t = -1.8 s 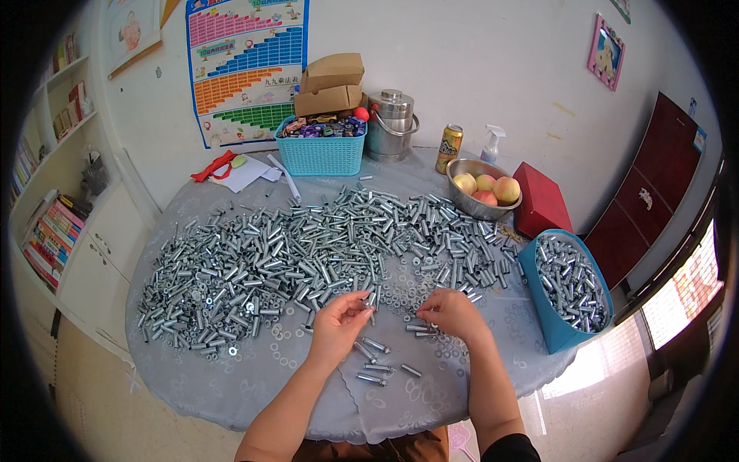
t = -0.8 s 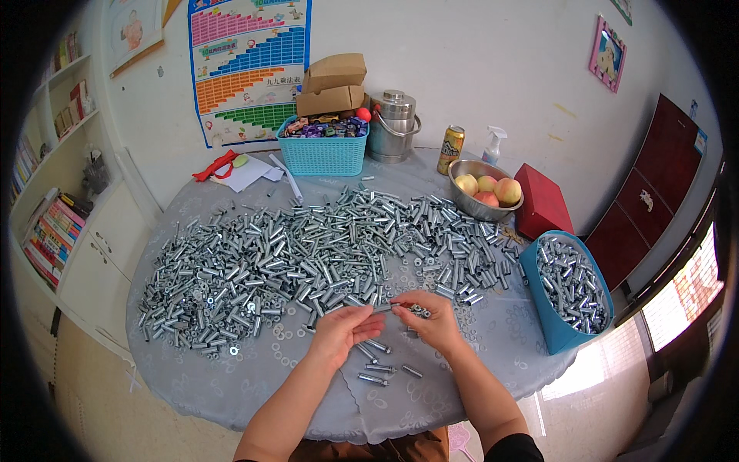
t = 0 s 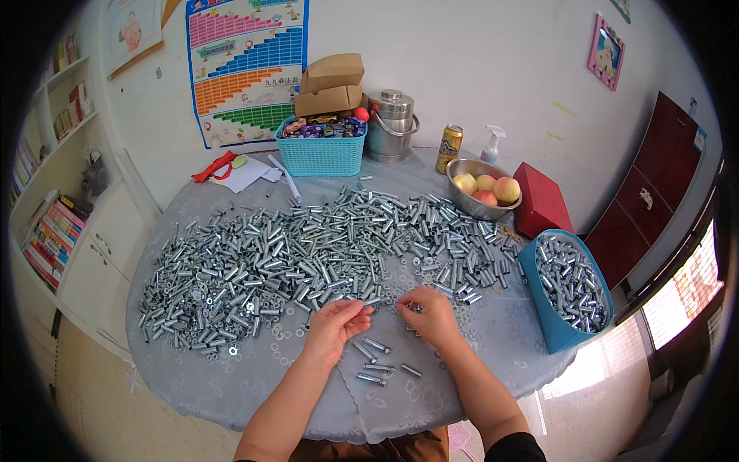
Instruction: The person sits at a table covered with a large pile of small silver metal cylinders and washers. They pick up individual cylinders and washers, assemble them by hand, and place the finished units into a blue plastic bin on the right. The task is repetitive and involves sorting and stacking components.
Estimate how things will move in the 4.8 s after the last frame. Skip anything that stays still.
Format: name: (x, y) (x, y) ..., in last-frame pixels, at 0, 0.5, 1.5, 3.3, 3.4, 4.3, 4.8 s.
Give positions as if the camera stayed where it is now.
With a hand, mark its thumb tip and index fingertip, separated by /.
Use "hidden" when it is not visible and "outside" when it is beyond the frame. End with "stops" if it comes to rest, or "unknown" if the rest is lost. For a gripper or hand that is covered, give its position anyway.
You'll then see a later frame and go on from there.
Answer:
silver sleeved bolt: (369, 303) (377, 307) (372, 305) (373, 306) (371, 305) (375, 317) (370, 340)
silver metal sleeve: hidden hidden hidden hidden hidden (430, 268) (445, 291)
left hand: (356, 304)/(359, 304) (361, 307)/(364, 309) (359, 306)/(362, 307) (360, 305)/(362, 308) (359, 305)/(362, 307) (357, 316)/(357, 311) (358, 342)/(360, 336)
right hand: (402, 307)/(403, 302) (396, 309)/(396, 301) (400, 324)/(406, 315) (404, 298)/(394, 312) (404, 298)/(393, 309) (440, 274)/(433, 276) (441, 297)/(442, 291)

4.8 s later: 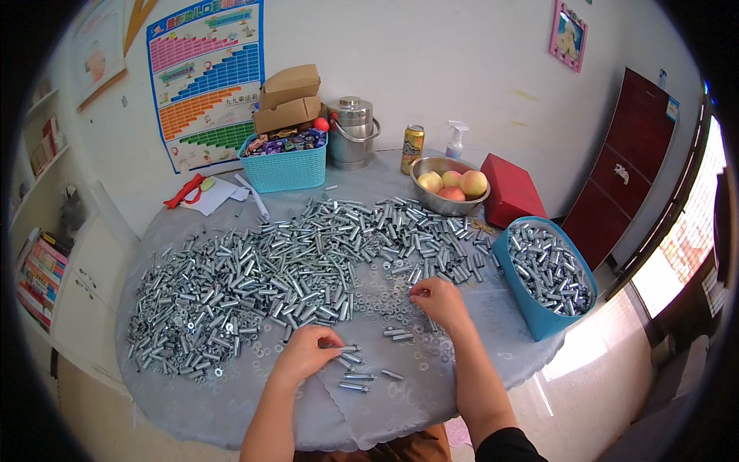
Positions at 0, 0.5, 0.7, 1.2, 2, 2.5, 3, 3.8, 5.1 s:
silver bolt: hidden hidden hidden (329, 320) (341, 314) (352, 315) (354, 321) (343, 310) (346, 311)
silver metal sleeve: (419, 292) (410, 292) (401, 286) (387, 294) (364, 321) (364, 314) (362, 321) (345, 310) (347, 311)
left hand: (338, 352)/(339, 346) (298, 315)/(298, 309) (314, 326)/(313, 318) (327, 322)/(326, 316) (332, 314)/(333, 304) (341, 322)/(339, 311) (348, 323)/(350, 319) (330, 314)/(332, 311) (331, 315)/(335, 313)
right hand: (416, 298)/(417, 292) (413, 297)/(415, 289) (406, 294)/(407, 284) (390, 294)/(385, 279) (364, 329)/(359, 316) (371, 321)/(365, 309) (365, 327)/(359, 313) (416, 323)/(416, 315) (388, 320)/(388, 313)

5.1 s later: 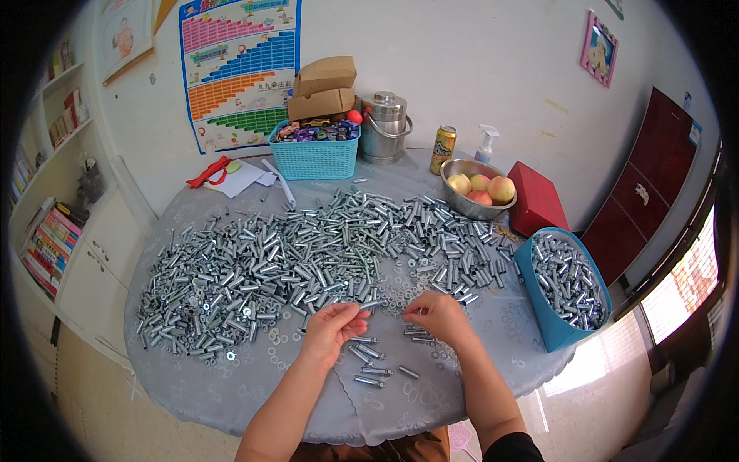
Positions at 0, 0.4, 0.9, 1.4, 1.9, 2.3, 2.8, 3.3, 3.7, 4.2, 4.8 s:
silver bolt: (368, 305) (371, 308) (376, 314) (371, 310) (371, 310) (374, 310) (374, 311) (370, 309) (367, 307) (358, 303) (363, 335)
silver metal sleeve: (369, 305) (372, 308) (377, 314) (372, 310) (372, 310) (374, 310) (373, 311) (370, 309) (367, 307) (358, 303) (363, 335)
left hand: (353, 308)/(357, 306) (358, 310)/(360, 310) (360, 313)/(364, 313) (356, 311)/(361, 313) (357, 311)/(361, 312) (357, 312)/(361, 313) (357, 310)/(361, 314) (356, 308)/(358, 311) (353, 307)/(356, 309) (347, 304)/(350, 304) (348, 346)/(347, 340)
right hand: (408, 317)/(409, 311) (407, 326)/(407, 318) (399, 308)/(398, 307) (401, 315)/(409, 312) (401, 327)/(407, 317) (395, 315)/(393, 303) (392, 314)/(393, 305) (397, 303)/(390, 315) (400, 300)/(388, 306) (399, 312)/(396, 317) (410, 338)/(410, 327)

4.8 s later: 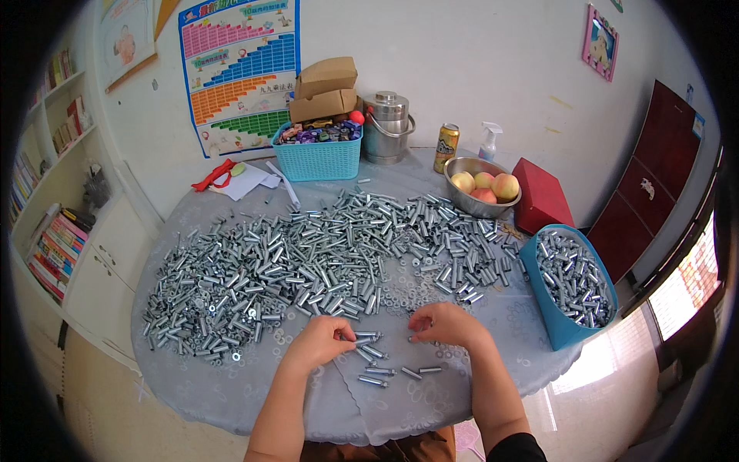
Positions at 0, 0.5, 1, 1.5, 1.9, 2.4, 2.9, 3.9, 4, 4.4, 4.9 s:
silver bolt: hidden (350, 315) (354, 307) (366, 308) (372, 310) (380, 318) (373, 305) (378, 310) (381, 312) (380, 312) (376, 306)
silver metal sleeve: (413, 337) (413, 334) (405, 315) (384, 324) (389, 317) (388, 317) (374, 305) (379, 310) (381, 312) (380, 312) (376, 306)
left hand: (353, 345)/(352, 340) (349, 323)/(353, 315) (353, 310)/(350, 303) (360, 307)/(359, 295) (362, 308)/(359, 299) (382, 322)/(382, 314) (361, 307)/(362, 303) (366, 312)/(368, 309) (367, 313)/(370, 310) (365, 312)/(370, 314) (360, 309)/(365, 309)
right hand: (415, 338)/(415, 326) (416, 339)/(415, 328) (409, 318)/(403, 303) (390, 333)/(385, 316) (391, 329)/(389, 305) (392, 324)/(391, 302) (432, 312)/(431, 306) (412, 315)/(416, 310) (407, 313)/(409, 308) (401, 311)/(401, 304) (400, 318)/(399, 307)

